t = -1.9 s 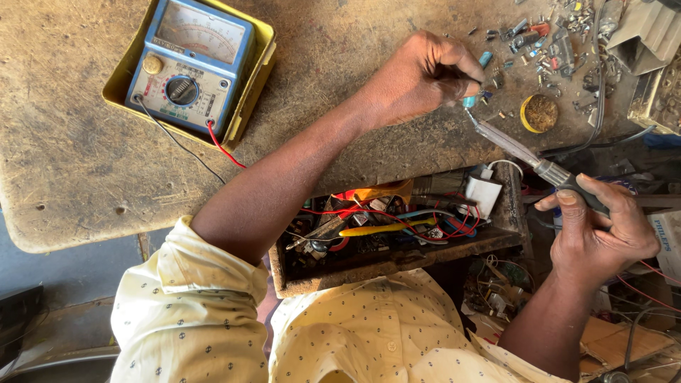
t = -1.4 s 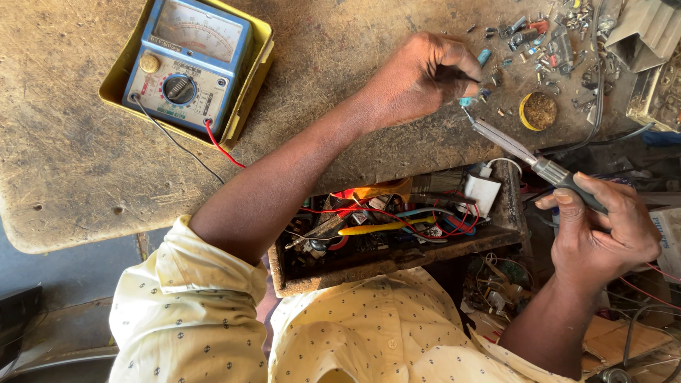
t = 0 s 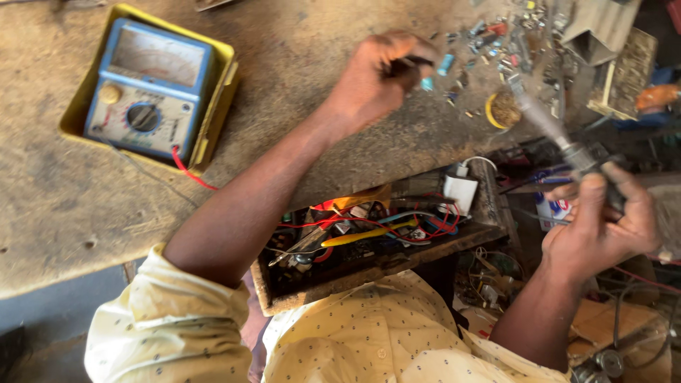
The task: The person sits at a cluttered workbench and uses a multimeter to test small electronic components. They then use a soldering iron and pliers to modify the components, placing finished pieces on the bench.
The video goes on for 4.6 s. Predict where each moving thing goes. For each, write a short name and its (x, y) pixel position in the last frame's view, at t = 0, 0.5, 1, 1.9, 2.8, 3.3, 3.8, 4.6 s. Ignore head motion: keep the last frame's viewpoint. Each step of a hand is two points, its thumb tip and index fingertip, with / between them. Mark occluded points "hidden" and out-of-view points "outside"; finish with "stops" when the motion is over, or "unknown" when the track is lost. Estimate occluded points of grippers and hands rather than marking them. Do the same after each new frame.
soldering iron: (576, 156) (619, 131) (587, 86) (589, 75) stops
light blue capacitor: (446, 64) (446, 64) (446, 64) (446, 64) (446, 64) (455, 54) (442, 76) (447, 84)
left hand: (421, 74)/(440, 66) (410, 65)/(417, 56) (406, 71)/(410, 70) (395, 79)/(404, 65) (407, 64)/(411, 54) (431, 75)/(434, 39) (439, 94)/(447, 77) (437, 98)/(448, 84)
right hand: (596, 178)/(602, 168) (619, 146)/(632, 135) (578, 112)/(596, 103) (423, 90)/(434, 54) (438, 96)/(448, 64) (463, 65)/(460, 52) (502, 95)/(526, 63) (494, 123)/(529, 86)

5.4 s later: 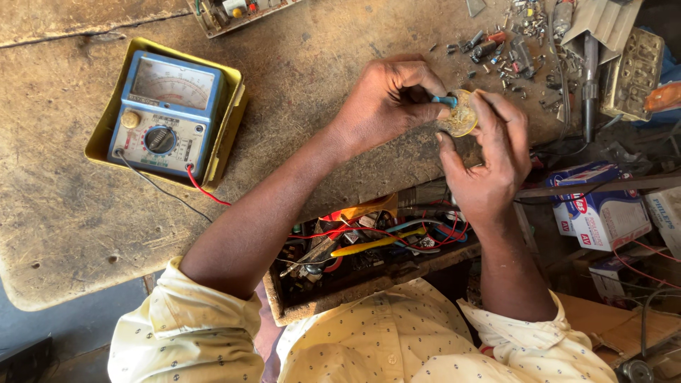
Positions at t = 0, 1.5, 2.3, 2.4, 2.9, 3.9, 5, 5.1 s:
soldering iron: (591, 90) (648, 141) (545, 164) (544, 163) (535, 165) (537, 169) (529, 165) (528, 165)
round yellow flux tin: (459, 113) (514, 112) stops
left hand: (446, 114)/(441, 101) (443, 91)/(459, 78) (448, 91)/(463, 82) (447, 91)/(461, 83) (448, 97)/(459, 89) (446, 93)/(460, 85) (449, 102)/(462, 93) (447, 100)/(460, 93)
right hand: (445, 138)/(475, 96) (660, 168)/(658, 161) (567, 180)/(585, 170) (566, 180)/(584, 168) (550, 182)/(570, 170) (561, 185)/(574, 177) (556, 179)/(571, 167) (555, 179)/(569, 169)

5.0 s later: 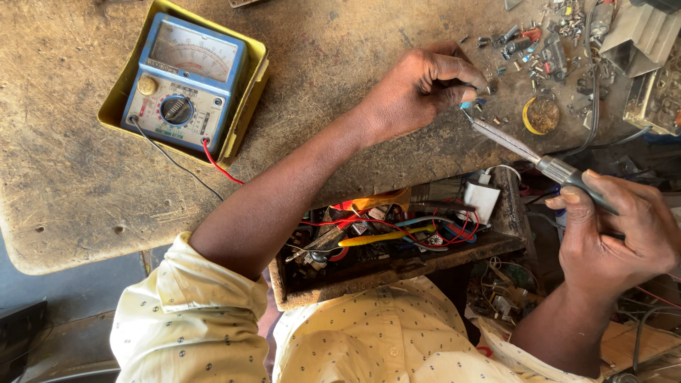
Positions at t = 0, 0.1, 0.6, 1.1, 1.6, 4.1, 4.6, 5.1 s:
soldering iron: (554, 169) (553, 169) (566, 169) (533, 180) (564, 176) hidden hidden (620, 101)
light blue capacitor: (465, 105) (465, 104) (468, 88) (452, 54) (467, 74) hidden hidden hidden
blue-handled long-nose pliers: (404, 222) (404, 222) (404, 222) (404, 222) (404, 222) (404, 222) (414, 223) (425, 223)
left hand: (473, 98)/(487, 90) (471, 96)/(486, 90) (469, 81)/(482, 76) (455, 36)/(464, 24) (452, 69)/(482, 60) unknown
right hand: (576, 186)/(593, 175) (575, 186)/(591, 177) (589, 187)/(600, 177) (557, 191)/(565, 183) (589, 194)/(593, 188) (464, 221)/(461, 226) (409, 233)/(398, 218) (436, 219)/(435, 208)

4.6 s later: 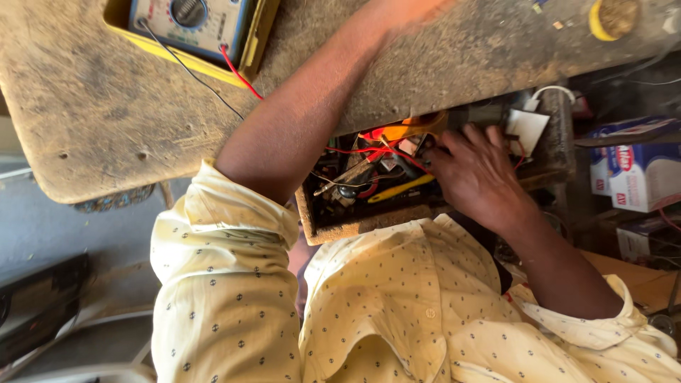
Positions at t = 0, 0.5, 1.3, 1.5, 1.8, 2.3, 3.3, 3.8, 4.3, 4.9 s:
light blue capacitor: hidden hidden (528, 1) outside (533, 4) (530, 2) (529, 10) (527, 17) (527, 18) (524, 13)
blue-handled long-nose pliers: (452, 155) (465, 151) (520, 101) (508, 96) (511, 88) (508, 84) (517, 91) (516, 86) (518, 85) (520, 138)
right hand: (440, 170)/(429, 155) (473, 153)/(473, 140) (511, 111)/(496, 82) (497, 115)/(485, 84) (500, 107)/(486, 74) (502, 94)/(486, 67) (512, 102)/(498, 72) (511, 96)/(494, 64) (506, 100)/(495, 70) (509, 138)/(506, 126)

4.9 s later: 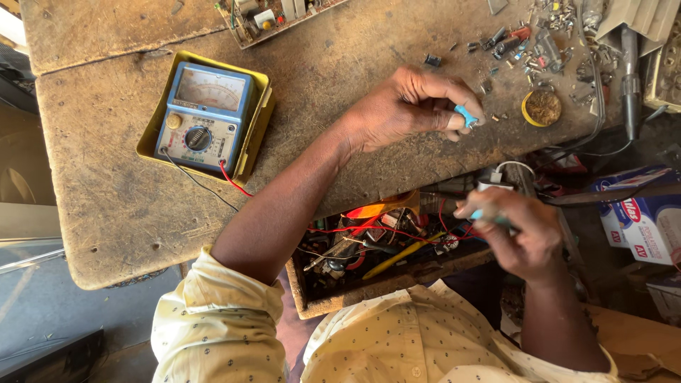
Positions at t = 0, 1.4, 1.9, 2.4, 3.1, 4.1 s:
light blue capacitor: (466, 116) (461, 94) (445, 84) (464, 104) (466, 122) (469, 133)
blue-handled long-nose pliers: (482, 215) (429, 231) (429, 235) (432, 236) (506, 188) (484, 180)
left hand: (460, 124)/(479, 113) (455, 101)/(476, 82) (435, 88)/(444, 80) (450, 103)/(458, 98) (457, 131)/(454, 121) (461, 142)/(458, 138)
right hand: (478, 213)/(473, 203) (435, 233)/(442, 215) (435, 239)/(439, 224) (443, 248)/(439, 227) (494, 196)/(501, 171) (469, 189)/(485, 165)

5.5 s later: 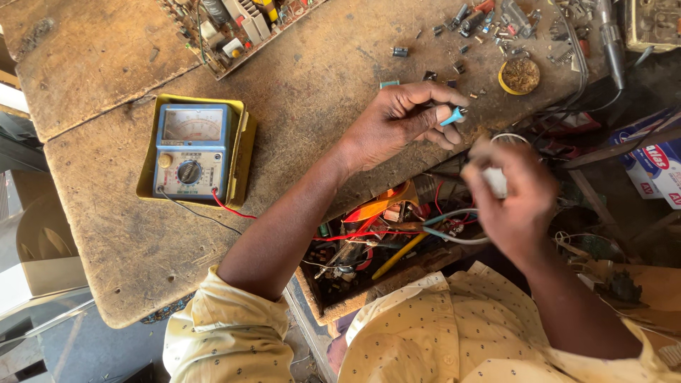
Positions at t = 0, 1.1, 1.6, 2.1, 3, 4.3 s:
light blue capacitor: (452, 117) (450, 127) (453, 132) (451, 131) hidden hidden
left hand: (447, 113)/(468, 101) (446, 120)/(463, 117) (450, 125)/(464, 120) (449, 127)/(463, 122) (364, 62)/(366, 38) (402, 59)/(396, 36)
right hand: (468, 166)/(476, 148) (516, 128)/(535, 118) (468, 136)/(494, 109) (503, 130)/(525, 127) (487, 165)/(493, 152) (544, 59)/(539, 51)

